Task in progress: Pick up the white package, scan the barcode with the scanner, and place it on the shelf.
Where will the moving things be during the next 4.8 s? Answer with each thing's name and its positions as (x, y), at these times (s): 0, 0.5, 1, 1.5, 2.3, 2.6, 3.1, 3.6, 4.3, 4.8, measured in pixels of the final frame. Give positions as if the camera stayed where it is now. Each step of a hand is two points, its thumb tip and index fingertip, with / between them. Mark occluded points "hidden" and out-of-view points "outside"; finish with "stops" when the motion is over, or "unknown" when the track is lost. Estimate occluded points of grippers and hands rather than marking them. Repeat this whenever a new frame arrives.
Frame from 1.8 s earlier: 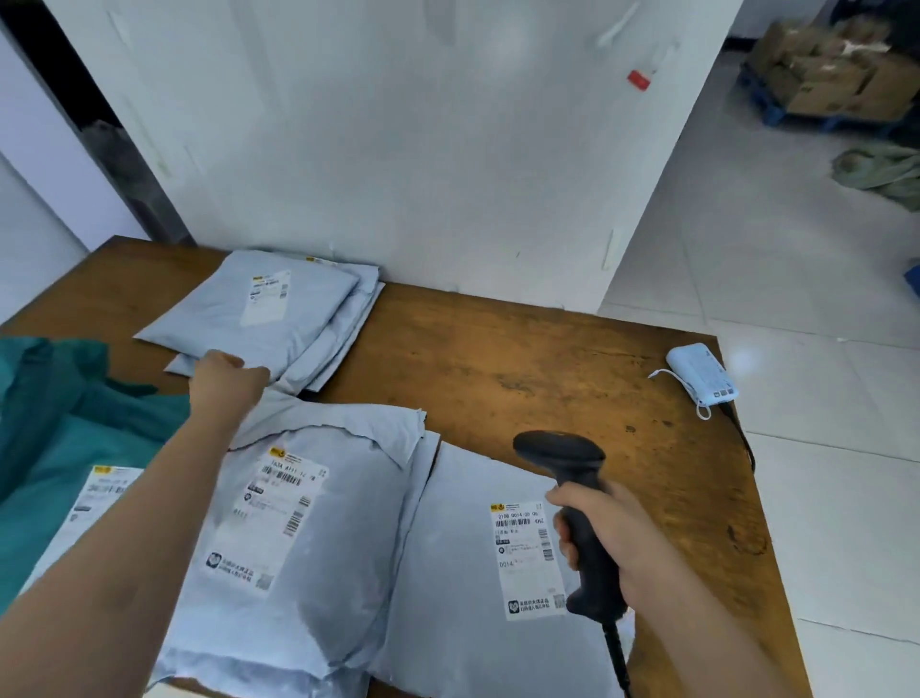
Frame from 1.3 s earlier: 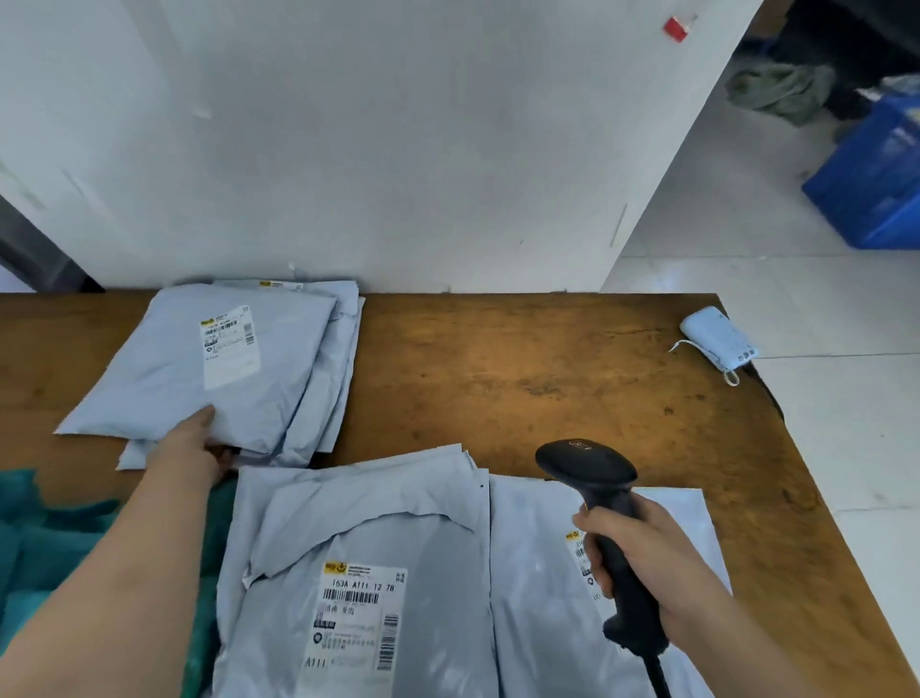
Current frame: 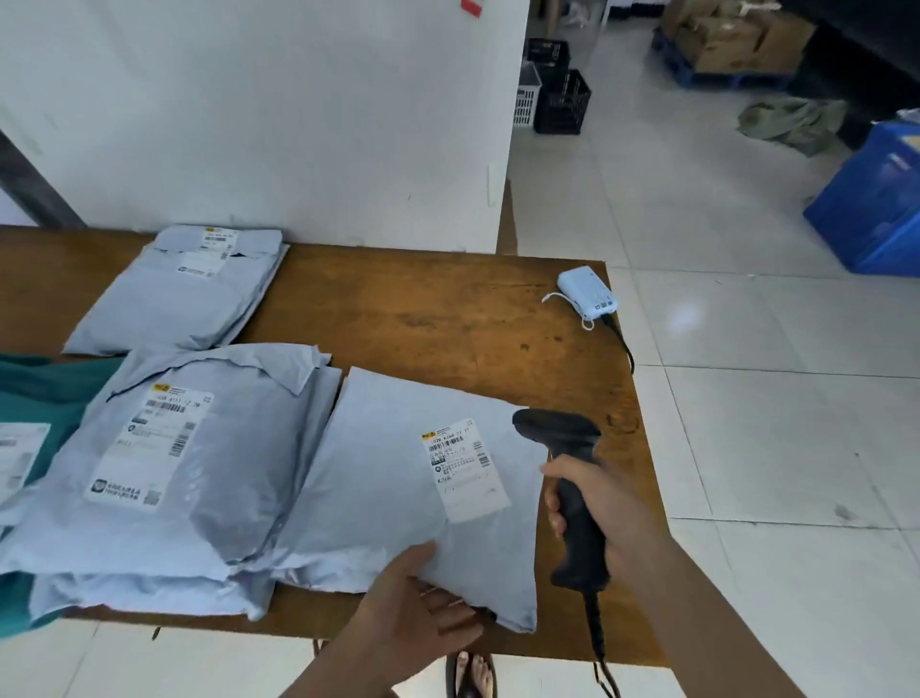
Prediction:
black barcode scanner: (575, 489) (500, 505) (492, 507) (489, 511) (489, 510) (491, 514) (491, 517) (496, 521) (436, 453) (387, 368)
left hand: (449, 546)/(468, 571) (411, 540)/(402, 528) (413, 544)/(395, 531) (411, 547)/(389, 542) (410, 549)/(386, 548) (412, 547)/(389, 547) (408, 616)/(396, 556) (389, 630)/(398, 563) (277, 421)/(269, 370) (130, 331)/(139, 298)
right hand: (534, 468)/(539, 477) (469, 498)/(471, 497) (462, 497)/(465, 498) (458, 503)/(460, 505) (457, 501)/(460, 502) (457, 503)/(461, 507) (457, 511)/(462, 517) (462, 512)/(465, 513) (397, 440)/(405, 447) (364, 358)/(369, 363)

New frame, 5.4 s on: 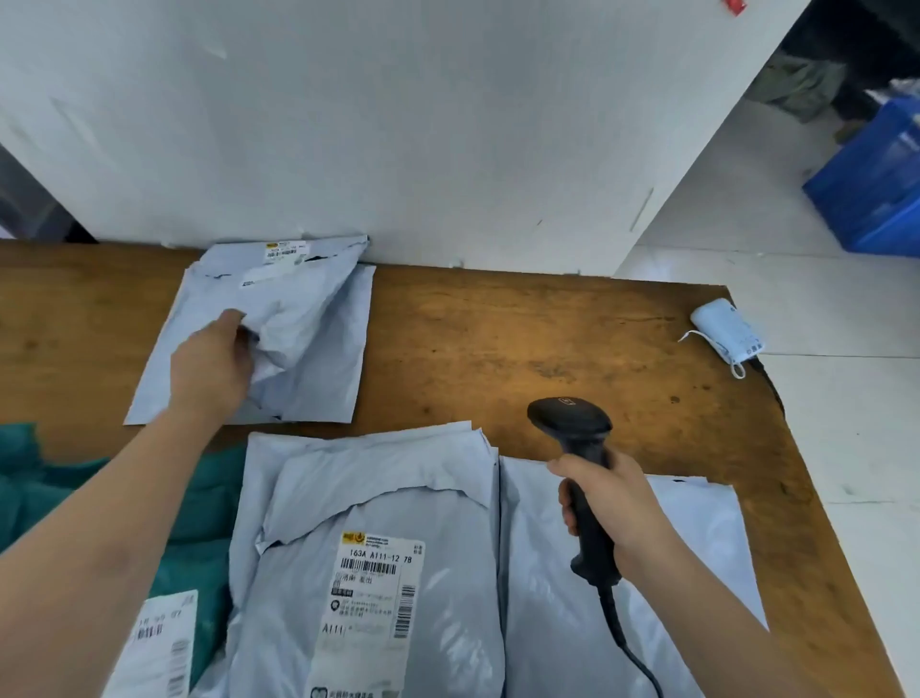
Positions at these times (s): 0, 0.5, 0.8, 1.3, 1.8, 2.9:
black barcode scanner: (584, 482) (815, 518) outside outside (846, 663) (648, 518)
white mailer package with folded flap: (266, 317) (589, 402) (632, 603) (612, 600) stops
flat white mailer package: (319, 371) (319, 371) (319, 371) (319, 371) (319, 371) (265, 342)
left hand: (233, 336)/(236, 332) (622, 532)/(647, 475) outside/(696, 697) outside outside/(721, 687) (310, 429)/(285, 372)
right hand: (550, 465)/(557, 468) (771, 491)/(781, 502) (857, 571)/(855, 581) (822, 657)/(824, 659) (762, 613)/(759, 614) (598, 502)/(613, 510)

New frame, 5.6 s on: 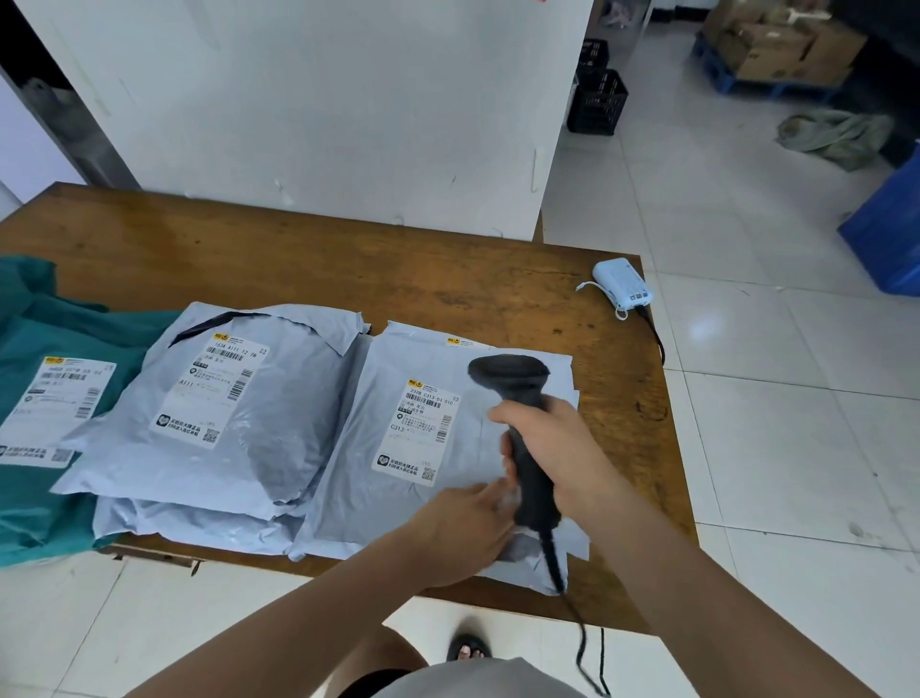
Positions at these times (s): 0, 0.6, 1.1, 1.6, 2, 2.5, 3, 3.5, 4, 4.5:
black barcode scanner: (523, 435) (611, 449) (611, 461) stops
white mailer package with folded flap: (453, 341) (453, 341) (453, 341) (437, 333) (436, 361) (614, 113) hidden hidden outside outside
flat white mailer package: (453, 439) (469, 443) (467, 441) (462, 440) (470, 470) (605, 344) outside hidden outside outside
left hand: (501, 532)/(495, 537) (444, 529)/(443, 520) (398, 456)/(348, 453) (421, 457)/(385, 459) (422, 500)/(419, 482) (517, 358)/(522, 321) outside unknown
right hand: (489, 416)/(498, 421) (597, 463)/(605, 456) (525, 444)/(536, 465) (517, 469)/(517, 476) (525, 485)/(526, 482) (720, 387)/(710, 356) unknown

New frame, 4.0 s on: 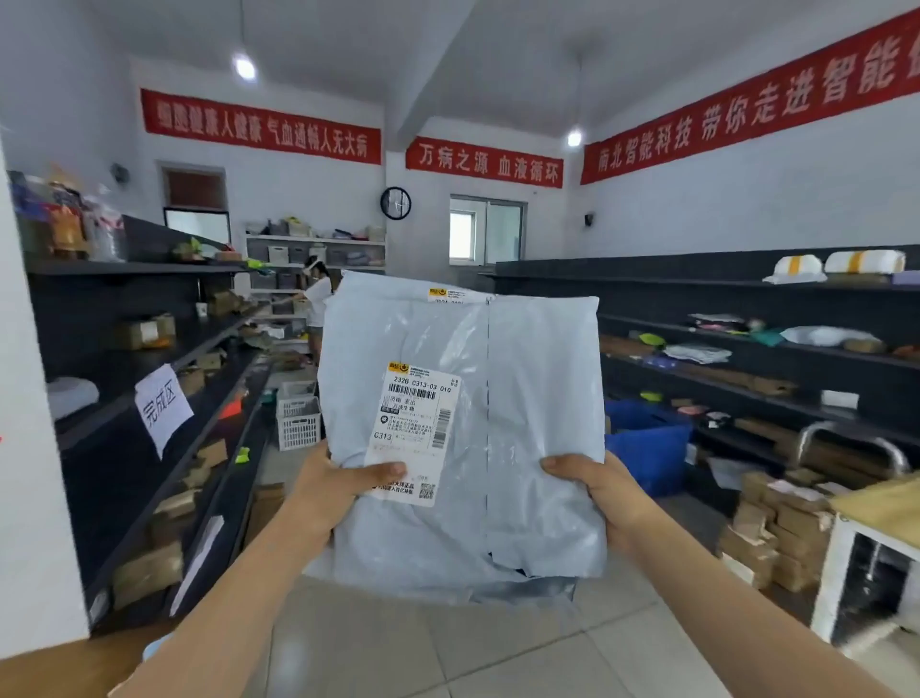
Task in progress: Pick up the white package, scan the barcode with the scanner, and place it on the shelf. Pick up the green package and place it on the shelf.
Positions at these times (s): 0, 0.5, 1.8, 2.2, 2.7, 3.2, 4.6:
white mailer package with folded flap: (431, 292) (372, 259) hidden hidden hidden hidden hidden
flat white mailer package: (460, 435) (404, 346) (91, 329) (49, 347) (111, 324) (164, 333) hidden
left hand: (404, 474)/(397, 441) (372, 361)/(361, 346) (51, 341)/(15, 353) outside (50, 363)/(35, 365) (171, 480)/(138, 484) unknown
right hand: (542, 469)/(540, 447) (446, 351)/(440, 343) (83, 328)/(65, 341) (37, 348)/(2, 373) (72, 332)/(65, 336) (139, 438)/(141, 442) unknown

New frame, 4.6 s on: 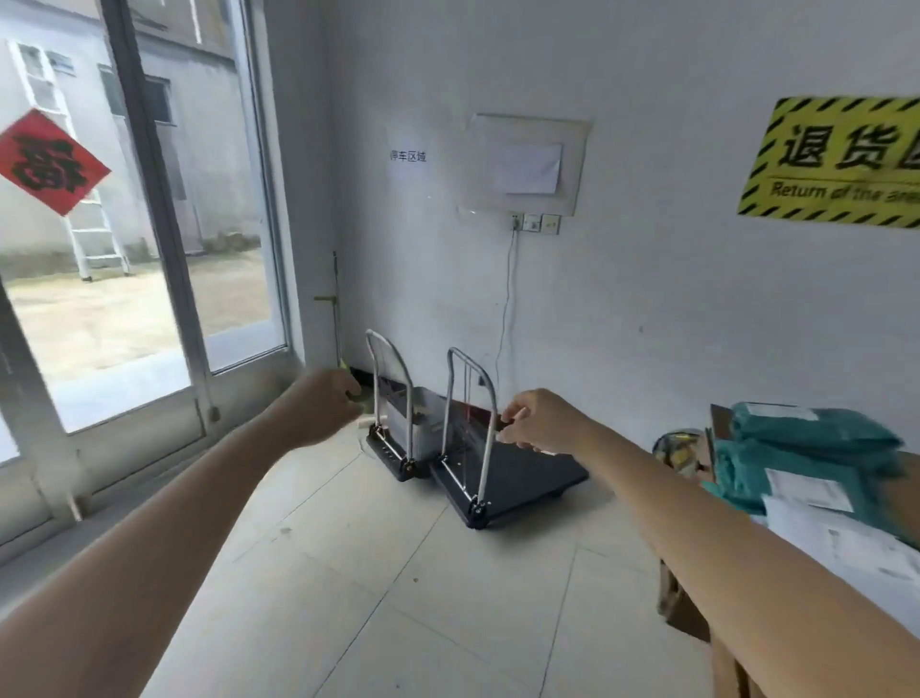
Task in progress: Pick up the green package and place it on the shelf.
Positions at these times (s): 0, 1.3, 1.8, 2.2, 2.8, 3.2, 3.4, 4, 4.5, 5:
stack of bulky white mailer packages: (848, 561) (848, 561) (860, 575) (860, 568) outside outside outside hidden hidden hidden
left hand: (358, 407)/(352, 400) (878, 473)/(902, 470) (900, 545)/(870, 560) (908, 545)/(889, 573) outside outside unknown
right hand: (500, 436)/(504, 430) (915, 546)/outside (915, 562)/(917, 630) outside/(913, 625) outside outside unknown

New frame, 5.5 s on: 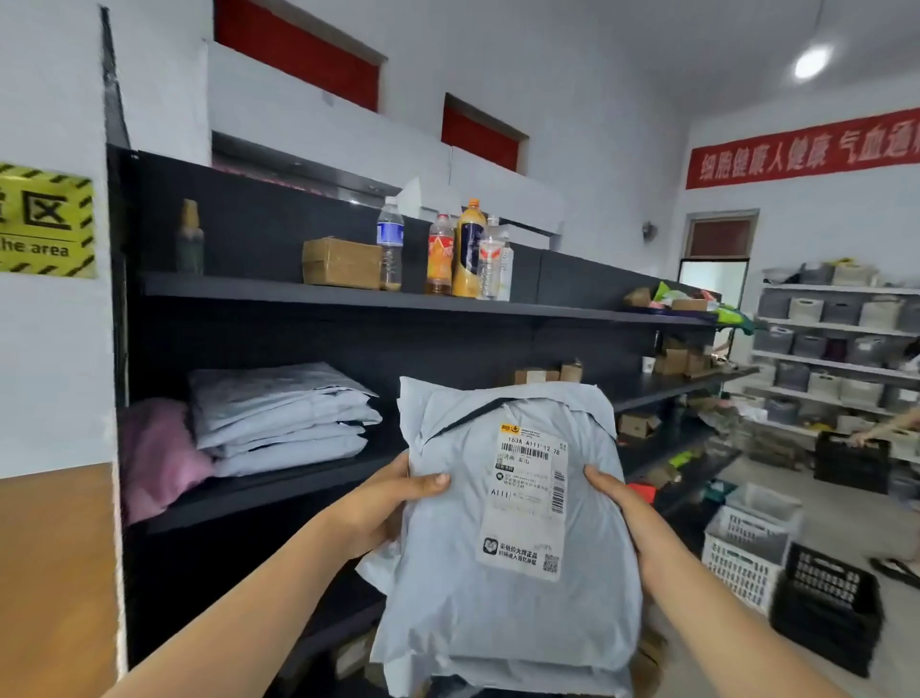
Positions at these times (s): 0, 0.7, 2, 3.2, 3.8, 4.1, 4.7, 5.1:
stack of bulky white mailer packages: (515, 533) (442, 382) (491, 388) hidden hidden hidden hidden hidden
left hand: (460, 486)/(454, 450) (398, 354)/(381, 360) (369, 440)/(385, 429) unknown
right hand: (575, 470)/(562, 474) (461, 361)/(457, 365) (407, 418)/(406, 420) unknown

